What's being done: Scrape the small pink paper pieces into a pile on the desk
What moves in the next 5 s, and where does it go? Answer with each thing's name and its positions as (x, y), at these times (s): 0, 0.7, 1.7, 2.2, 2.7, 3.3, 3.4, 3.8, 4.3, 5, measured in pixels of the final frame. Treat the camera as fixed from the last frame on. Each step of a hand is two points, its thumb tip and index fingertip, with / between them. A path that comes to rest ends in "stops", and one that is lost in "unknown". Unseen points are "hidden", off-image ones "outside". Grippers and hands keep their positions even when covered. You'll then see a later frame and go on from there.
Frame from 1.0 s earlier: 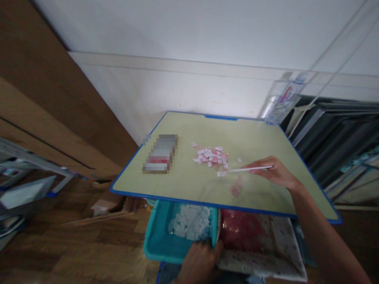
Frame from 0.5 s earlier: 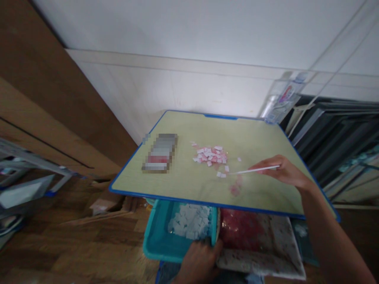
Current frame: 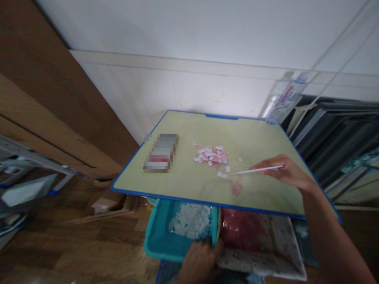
white plastic scraper: (259, 170) (254, 176) (245, 169) (264, 195) (262, 175) (266, 200) (268, 199) (271, 171) (264, 172) (258, 171)
right hand: (259, 175)/(250, 173) (258, 178)/(248, 175) (252, 173)/(245, 171) (276, 194)/(264, 193) (267, 174)/(264, 175) (275, 204)/(268, 203) (277, 201)/(272, 202) (280, 178)/(274, 177) (265, 177)/(258, 174) (260, 176)/(253, 172)

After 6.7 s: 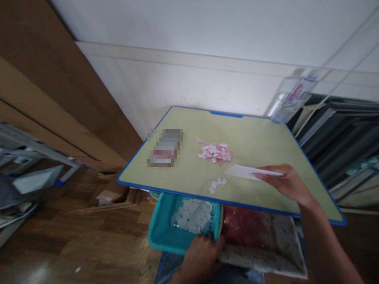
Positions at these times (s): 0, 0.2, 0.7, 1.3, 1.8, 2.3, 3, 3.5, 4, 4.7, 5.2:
white plastic scraper: (253, 173) (255, 180) (261, 171) (241, 179) (229, 178) (196, 190) (250, 155) (252, 158) (249, 165) (253, 168) (251, 176)
right hand: (259, 176)/(253, 175) (261, 183)/(255, 182) (265, 177)/(259, 176) (248, 183)/(242, 182) (235, 178)/(235, 184) (204, 193)/(199, 194) (253, 160)/(247, 157) (253, 161)/(247, 158) (250, 169)/(242, 164) (253, 172)/(244, 169) (256, 178)/(245, 174)

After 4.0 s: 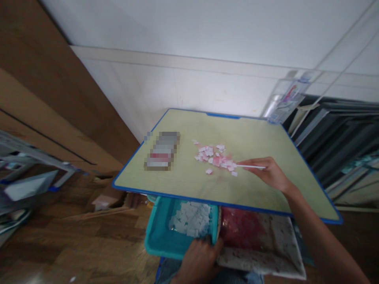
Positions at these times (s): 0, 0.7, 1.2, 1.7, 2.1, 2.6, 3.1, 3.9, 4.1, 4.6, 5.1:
white plastic scraper: (246, 166) (250, 169) (248, 177) (245, 177) (239, 176) (253, 171) (231, 169) (225, 175) (218, 178) (204, 172) (229, 172)
right hand: (247, 170)/(239, 166) (250, 174)/(241, 170) (252, 180)/(242, 176) (250, 178)/(239, 176) (244, 178)/(234, 175) (255, 177)/(245, 174) (236, 173)/(227, 170) (232, 179)/(222, 177) (225, 177)/(216, 178) (211, 171)/(204, 174) (232, 175)/(224, 173)

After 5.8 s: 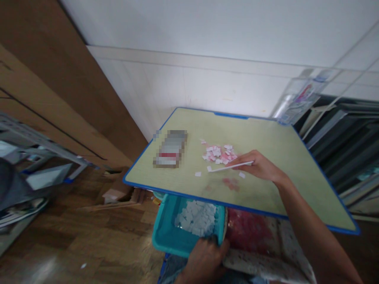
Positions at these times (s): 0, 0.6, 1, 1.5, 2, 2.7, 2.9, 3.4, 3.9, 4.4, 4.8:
white plastic scraper: (231, 166) (233, 170) (240, 167) (225, 164) (209, 181) (207, 181) (211, 177) (222, 187) (271, 174) (277, 184) (286, 190)
right hand: (236, 170)/(227, 167) (238, 173)/(229, 172) (244, 171)/(234, 168) (228, 168)/(221, 166) (216, 180)/(208, 182) (212, 183)/(210, 186) (216, 179)/(215, 183) (227, 186)/(226, 190) (278, 180)/(274, 178) (284, 190)/(279, 186) (295, 195)/(288, 194)

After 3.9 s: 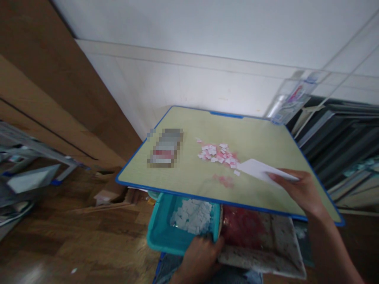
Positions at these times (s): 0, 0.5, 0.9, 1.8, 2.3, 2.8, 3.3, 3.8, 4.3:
white plastic scraper: (265, 172) (270, 181) (278, 186) (282, 197) (262, 189) (208, 180) (207, 184) (248, 165) (217, 166)
right hand: (271, 177)/(268, 176) (276, 186)/(272, 183) (287, 191)/(281, 191) (286, 202)/(277, 199) (264, 191)/(255, 191) (217, 183)/(212, 187) (214, 188)/(208, 188) (252, 168)/(250, 169) (225, 169)/(221, 168)

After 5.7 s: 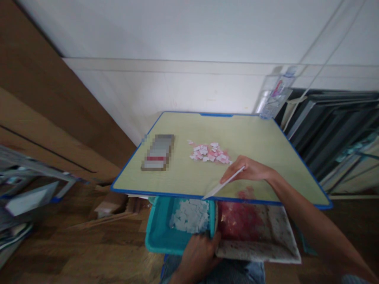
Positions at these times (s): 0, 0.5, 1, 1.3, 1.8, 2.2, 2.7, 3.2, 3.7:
white plastic scraper: (223, 184) (218, 189) (256, 177) (259, 165) (258, 184) (273, 203) (276, 159) (255, 163) (217, 177)
right hand: (231, 182)/(223, 183) (226, 183)/(218, 187) (262, 176)/(255, 177) (265, 165)/(263, 166) (264, 183)/(271, 188) (280, 204)/(269, 202) (282, 162)/(280, 162) (260, 166)/(254, 165) (221, 182)/(218, 184)

